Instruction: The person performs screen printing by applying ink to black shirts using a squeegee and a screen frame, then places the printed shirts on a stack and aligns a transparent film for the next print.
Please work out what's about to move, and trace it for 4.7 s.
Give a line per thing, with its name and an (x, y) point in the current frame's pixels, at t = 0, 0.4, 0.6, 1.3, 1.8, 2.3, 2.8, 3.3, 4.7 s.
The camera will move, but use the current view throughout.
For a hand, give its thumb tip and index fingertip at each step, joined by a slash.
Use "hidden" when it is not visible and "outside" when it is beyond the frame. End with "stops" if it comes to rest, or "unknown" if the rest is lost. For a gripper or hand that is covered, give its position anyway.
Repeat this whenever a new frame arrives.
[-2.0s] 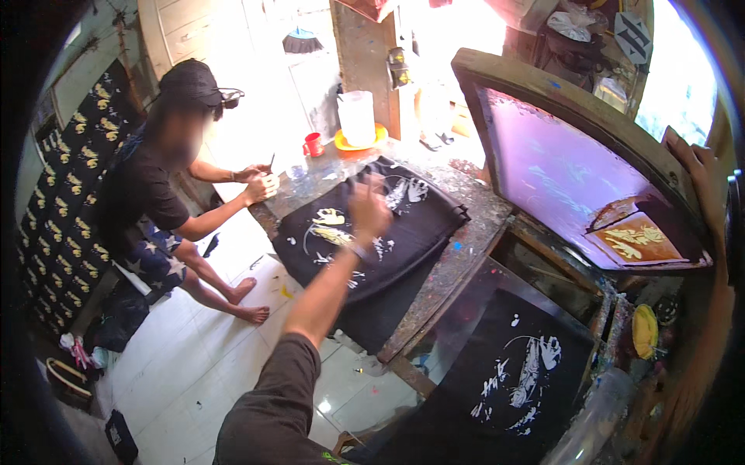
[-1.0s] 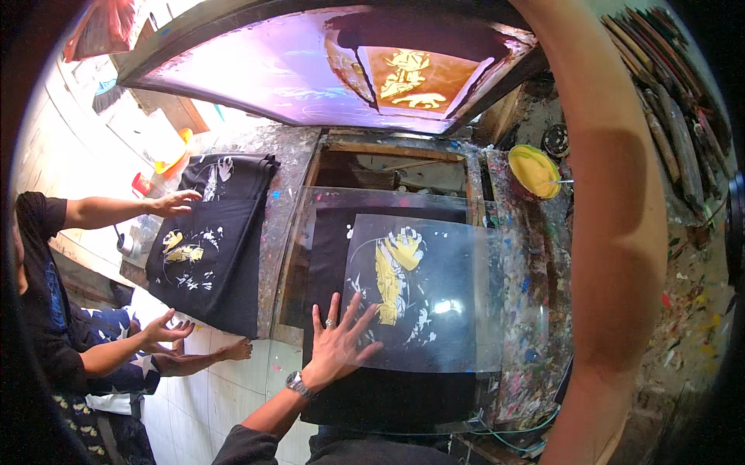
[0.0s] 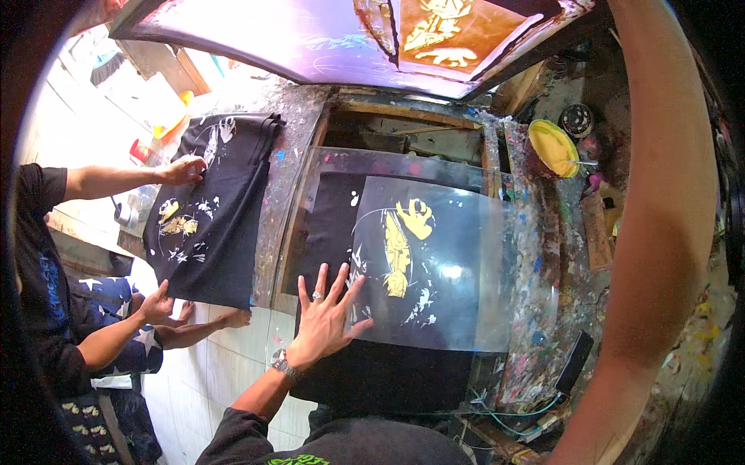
wooden screen frame with purple mesh: hidden hidden (353, 26) (353, 216) (341, 213) (357, 211) (364, 207) (359, 215) (341, 16)
small wooden squeegee: hidden hidden hidden (388, 311) (404, 245) (429, 190) (404, 213) (393, 264) hidden
transparent film with yellow print: (431, 265) (433, 266) (471, 265) (491, 258) stops
black printed shirt: (384, 291) (386, 289) (377, 377) (377, 377) (377, 377) (377, 377) (377, 377) (377, 377) (388, 288)
left hand: (371, 324)/(362, 280) (368, 318)/(363, 283) (438, 320)/(443, 291) (328, 330)/(313, 317) (332, 332)/(316, 320) (333, 343)/(320, 323) (332, 333)/(318, 315) (325, 346)/(312, 325) (381, 179)/(384, 163)

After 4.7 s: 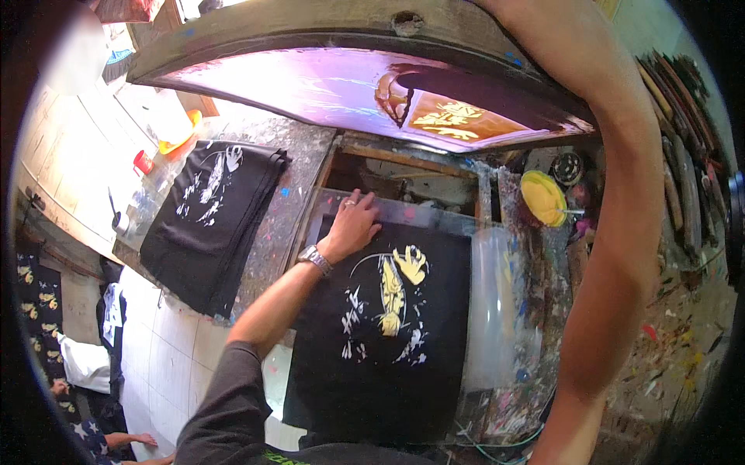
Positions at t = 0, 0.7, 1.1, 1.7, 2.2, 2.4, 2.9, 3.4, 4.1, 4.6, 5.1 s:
wooden screen frame with purple mesh: (367, 84) (374, 58) (395, 52) (361, 64) (406, 48) (398, 46) (406, 45) (394, 46) (375, 55) (360, 65) (372, 65)
black printed shirt: (382, 325) (231, 219) (184, 222) (184, 222) (184, 222) (184, 222) (184, 222) hidden hidden hidden hidden
black printed shirt: (213, 223) (213, 223) (213, 223) (213, 223) (213, 223) (213, 223) (221, 224) (219, 222) (227, 199) (293, 225) (333, 298)
left hand: (381, 224)/(384, 209) (151, 221)/(159, 216) (159, 272)/(156, 278) (362, 440)/(373, 420) (313, 300)/(310, 290) (276, 234)/(272, 225) (248, 177)/(242, 178) (267, 159)/(264, 157) (168, 145)/(175, 144) (295, 250)/(303, 231) (374, 339)/(379, 314)
right hand: outside/(506, 17) outside/(528, 1) outside outside/(493, 11) outside outside outside outside (527, 3)/outside outside outside

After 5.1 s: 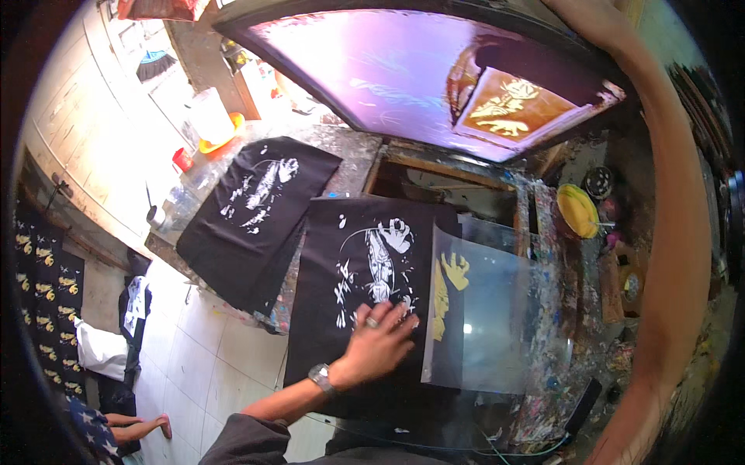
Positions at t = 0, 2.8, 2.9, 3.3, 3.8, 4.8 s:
wooden screen frame with purple mesh: (425, 76) hidden (438, 100) (430, 101) (396, 262) (397, 262)
small wooden squeegee: hidden hidden hidden hidden (426, 352) (445, 249)
transparent film with yellow print: (480, 312) (459, 312) (458, 310) (530, 315) stops
black printed shirt: (372, 302) (422, 328) (422, 328) (404, 414) stops
left hand: (410, 344)/(417, 319) (398, 374)/(397, 331) (398, 373)/(395, 331) (488, 352)/(500, 316) (360, 371)/(351, 352) (365, 367)/(354, 352)

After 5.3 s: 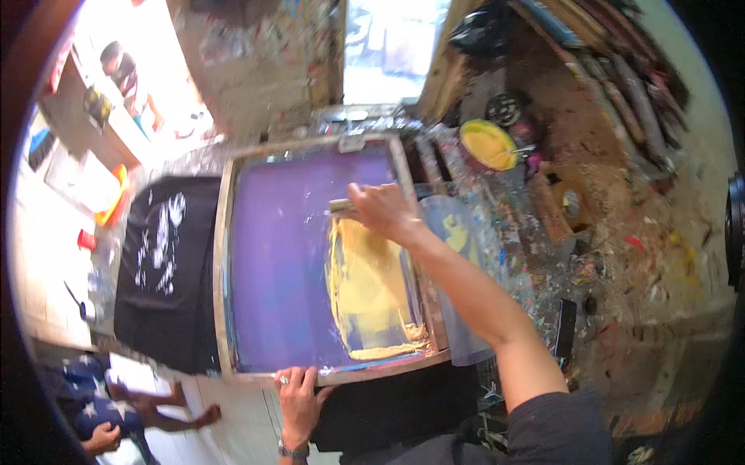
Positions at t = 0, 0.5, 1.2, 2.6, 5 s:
wooden screen frame with purple mesh: (324, 258) (325, 264) (239, 154) (278, 78) hidden
small wooden squeegee: (349, 208) (377, 346) (360, 22) hidden hidden
transparent film with yellow print: (458, 267) (458, 267) (443, 284) (449, 273) (400, 290)
black printed shirt: hidden hidden hidden (358, 329) (365, 316)
left hand: (333, 390)/(317, 376) (331, 385)/(314, 372) (458, 365)/(448, 327) (459, 363)/(465, 331) (353, 352)/(336, 322)
right hand: (349, 206)/(361, 198) (390, 345)/(393, 342) (334, 100)/(409, 38) outside unknown

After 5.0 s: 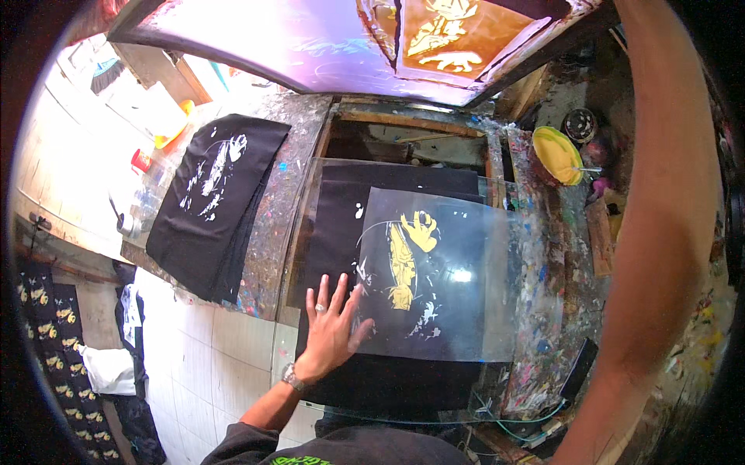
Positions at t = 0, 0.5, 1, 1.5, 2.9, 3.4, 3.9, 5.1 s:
wooden screen frame with purple mesh: hidden (306, 198) (355, 226) (361, 227) (346, 13) (343, 37) (308, 40) (348, 38)
small wooden squeegee: hidden (395, 232) (413, 289) (410, 232) hidden outside hidden hidden
transparent film with yellow print: (436, 276) (477, 277) (530, 278) (530, 278) (530, 278) (530, 278) (488, 269) (437, 275)
black printed shirt: (393, 291) (379, 386) (379, 386) (379, 386) (395, 286) (235, 234) (197, 246) (197, 246)
black printed shirt: hidden hidden hidden hidden hidden (362, 299) (362, 299) (394, 297)
left hand: (370, 323)/(364, 288) (276, 260)/(252, 224) (336, 341)/(321, 325) (331, 350)/(319, 333) (343, 191)/(344, 181) (144, 224)/(139, 226) (448, 345)/(462, 319) (389, 351)/(385, 311)

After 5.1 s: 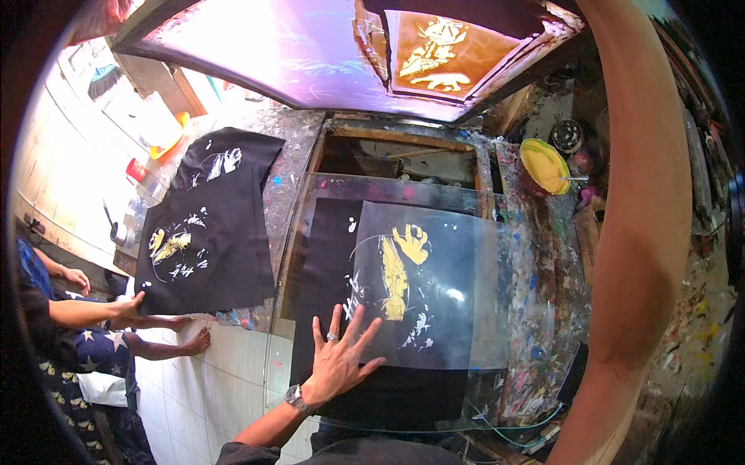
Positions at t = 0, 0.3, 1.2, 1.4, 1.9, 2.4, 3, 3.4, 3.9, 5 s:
wooden screen frame with purple mesh: (343, 56) (345, 56) (326, 61) (322, 62) (344, 239) (355, 238) (356, 238) (360, 238) (338, 216) (360, 19)
small wooden squeegee: hidden hidden hidden hidden (388, 311) (409, 220) (402, 211) (385, 331) (405, 273) hidden
transparent film with yellow print: (428, 287) (428, 288) (440, 286) (498, 285) stops
black printed shirt: (387, 308) (386, 309) (373, 396) (373, 396) (373, 396) (373, 396) (373, 396) (373, 396) (373, 396) (212, 206)
left hand: (382, 362)/(378, 322) (383, 360)/(379, 320) (393, 345)/(393, 317) (417, 313)/(422, 281) (319, 351)/(305, 337) (325, 352)/(313, 337) (321, 363)/(312, 343) (320, 355)/(310, 339) (280, 287)/(256, 261) (158, 288)/(157, 293)

